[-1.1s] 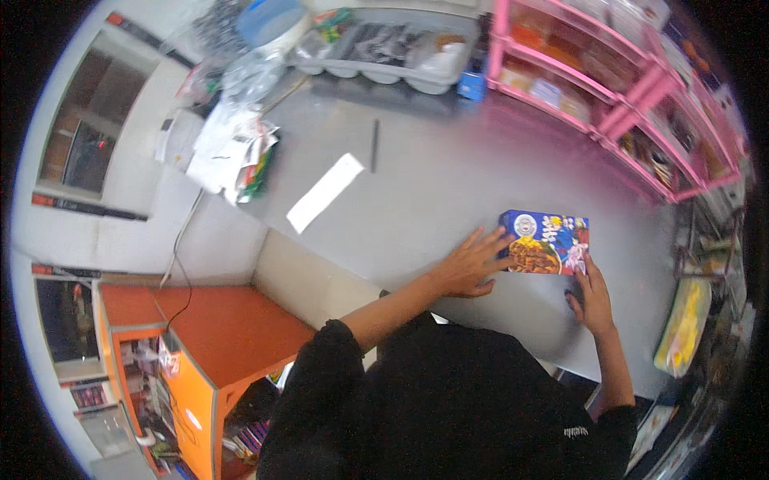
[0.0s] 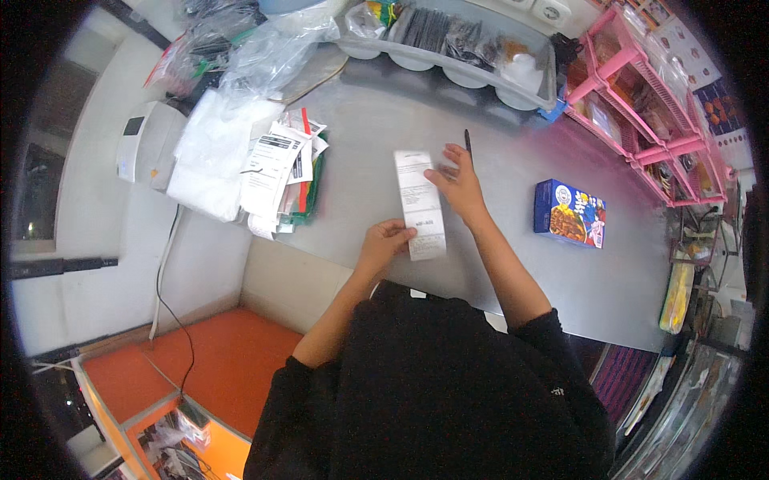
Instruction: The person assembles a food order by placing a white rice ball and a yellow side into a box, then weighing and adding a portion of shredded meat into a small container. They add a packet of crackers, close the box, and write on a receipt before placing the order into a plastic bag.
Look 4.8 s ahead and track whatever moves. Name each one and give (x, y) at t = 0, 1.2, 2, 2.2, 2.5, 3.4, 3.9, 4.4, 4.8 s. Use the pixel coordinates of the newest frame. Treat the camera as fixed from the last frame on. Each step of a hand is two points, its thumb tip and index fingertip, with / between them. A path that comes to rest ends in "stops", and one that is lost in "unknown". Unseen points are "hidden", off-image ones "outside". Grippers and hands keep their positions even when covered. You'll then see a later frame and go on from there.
blue printed food box: (570, 215) (570, 215) (544, 285) (549, 304) (572, 296) (569, 285) (550, 260) stops
long white paper receipt: (419, 204) (423, 176) stops
small white label sticker: hidden (479, 252) (538, 347) (537, 338) (546, 313) (554, 295) hidden hidden hidden
clear plastic bag: hidden hidden hidden hidden hidden hidden hidden (254, 153) (173, 86)
left hand: (413, 231)/(413, 226) (479, 260)/(470, 233) (512, 313)/(543, 292) (516, 318)/(545, 309) (534, 310)/(559, 303) (533, 296)/(545, 290) (429, 298)/(436, 289) (229, 166)/(203, 154) (230, 136)/(205, 120)
right hand: (427, 180)/(443, 154) (496, 253)/(499, 244) (542, 351)/(554, 340) (540, 342)/(555, 336) (549, 315)/(564, 312) (559, 289)/(562, 287) (364, 185)/(363, 181) (241, 131)/(246, 130) (176, 52)/(186, 60)

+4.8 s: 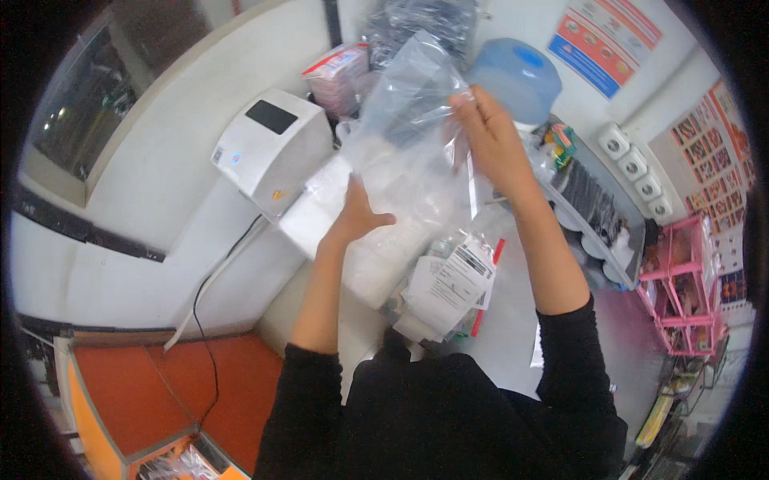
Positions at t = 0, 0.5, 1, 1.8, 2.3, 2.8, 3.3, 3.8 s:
clear plastic bag: (415, 138) (539, 292) (495, 353) (539, 357) (492, 343) (486, 327) (476, 329) (479, 342)
left hand: (400, 212)/(363, 168) (484, 333)/(482, 319) (438, 366)/(424, 347) (530, 374)/(533, 366) (505, 365)/(508, 351) (462, 347)/(470, 309) (492, 348)/(501, 308) (489, 348)/(501, 311)
right hand: (452, 105)/(445, 119) (582, 285)/(592, 271) (551, 343)/(552, 345) (528, 358)/(533, 345) (509, 326)/(509, 308) (503, 339)/(512, 310) (545, 354)/(535, 348) (605, 246)/(608, 241)

